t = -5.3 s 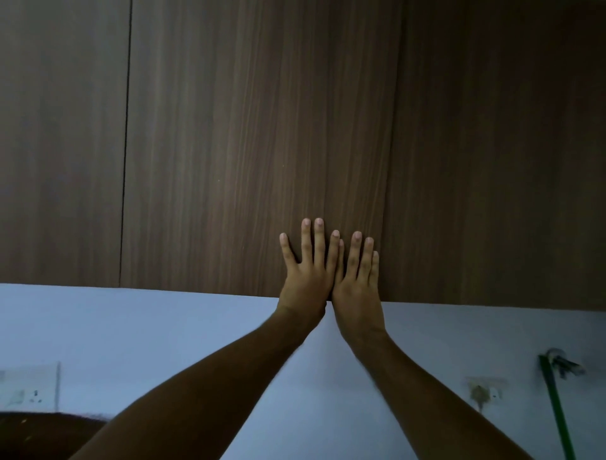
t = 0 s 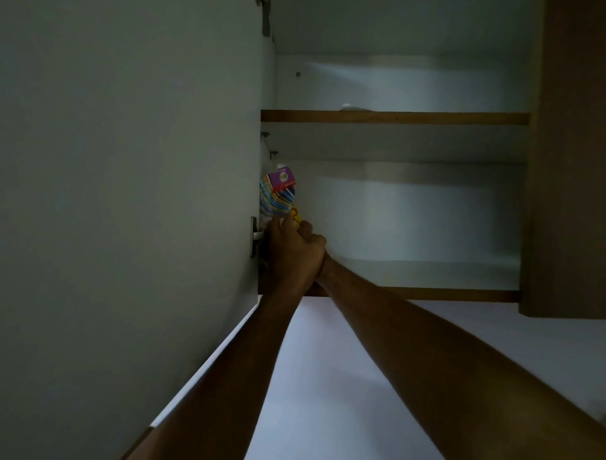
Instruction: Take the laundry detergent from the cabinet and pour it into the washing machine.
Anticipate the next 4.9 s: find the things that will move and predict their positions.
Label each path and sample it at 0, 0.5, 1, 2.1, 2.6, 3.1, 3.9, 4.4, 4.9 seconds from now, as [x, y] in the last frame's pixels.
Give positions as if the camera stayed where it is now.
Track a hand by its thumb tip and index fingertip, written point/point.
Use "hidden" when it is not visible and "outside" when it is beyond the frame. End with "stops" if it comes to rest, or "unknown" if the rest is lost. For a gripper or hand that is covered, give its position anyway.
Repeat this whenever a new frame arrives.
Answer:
colorful detergent bag: [282, 211] [302, 217] [319, 220] [501, 234] outside hidden hidden hidden hidden
left hand: [317, 232]/[293, 216] [328, 242]/[319, 226] [331, 233]/[303, 217] [499, 273]/[444, 225] outside unknown

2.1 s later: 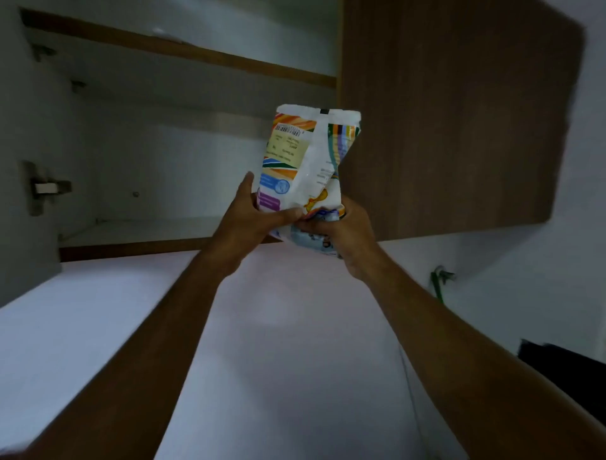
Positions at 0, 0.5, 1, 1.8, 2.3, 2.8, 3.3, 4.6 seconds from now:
colorful detergent bag: [305, 178] [482, 240] outside outside outside hidden outside hidden
left hand: [301, 210]/[267, 173] [486, 301]/[473, 251] outside outside outside unknown
right hand: [299, 226]/[309, 206] [481, 304]/[479, 274] outside outside unknown

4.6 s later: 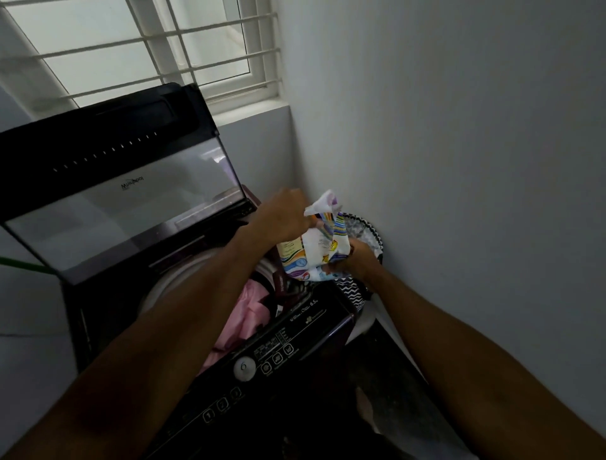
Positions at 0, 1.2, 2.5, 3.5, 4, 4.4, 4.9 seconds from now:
colorful detergent bag: [313, 244] [360, 261] [349, 265] [338, 255] [337, 252] [339, 251] [341, 248]
left hand: [324, 223]/[302, 218] [323, 256]/[321, 246] [308, 261]/[301, 259] [300, 265]/[294, 251] [301, 262]/[294, 251] [304, 260]/[295, 251] [302, 254]/[294, 244]
right hand: [325, 272]/[327, 254] [370, 277]/[377, 268] [363, 278]/[390, 263] [353, 266]/[381, 247] [353, 262]/[380, 244] [355, 261]/[382, 243] [354, 256]/[382, 239]

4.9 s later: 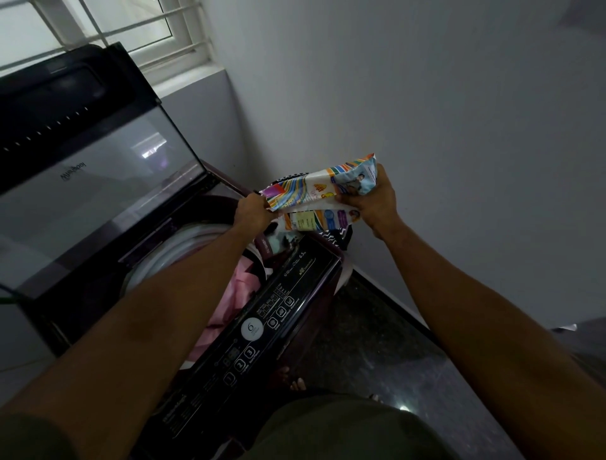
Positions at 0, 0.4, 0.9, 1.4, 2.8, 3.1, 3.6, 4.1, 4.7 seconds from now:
colorful detergent bag: [319, 195] [328, 199] [334, 186] [291, 185] [291, 190] [289, 191] [283, 186] [280, 182] [197, 134]
left hand: [282, 211]/[271, 204] [285, 206]/[278, 199] [302, 156]/[296, 154] [289, 129]/[281, 126] [275, 185]/[264, 182] [279, 196]/[269, 189] [273, 185]/[262, 179] [277, 180]/[273, 186] [197, 137]/[170, 141]
right hand: [335, 197]/[357, 177] [342, 205]/[360, 188] [348, 201]/[348, 202] [292, 198]/[292, 204] [306, 188]/[310, 186] [300, 189]/[302, 182] [288, 209]/[287, 195] [284, 218]/[279, 203] [213, 166]/[202, 152]

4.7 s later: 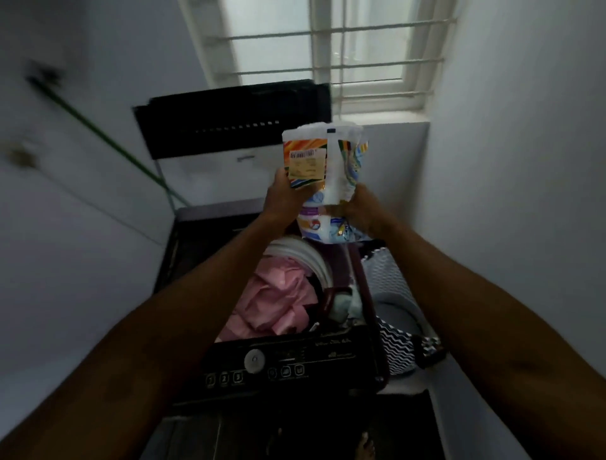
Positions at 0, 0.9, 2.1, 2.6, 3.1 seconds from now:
colorful detergent bag: [326, 181] outside hidden hidden hidden
right hand: [318, 213]/[324, 195] outside unknown

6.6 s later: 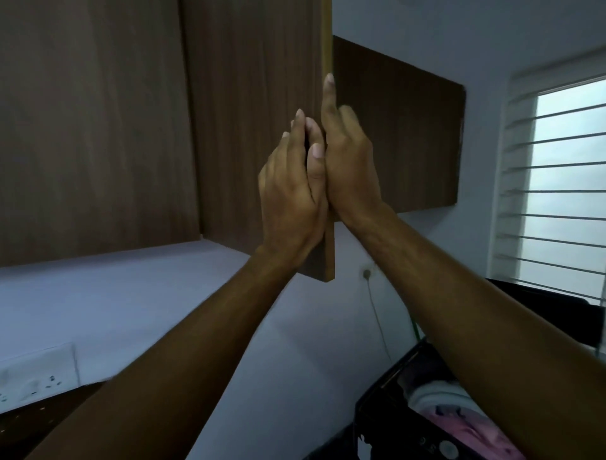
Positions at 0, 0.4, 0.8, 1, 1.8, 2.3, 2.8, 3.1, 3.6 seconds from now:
wooden cabinet door: hidden hidden hidden [311, 142] [281, 144] [265, 148] [256, 151] [259, 157] [262, 163]

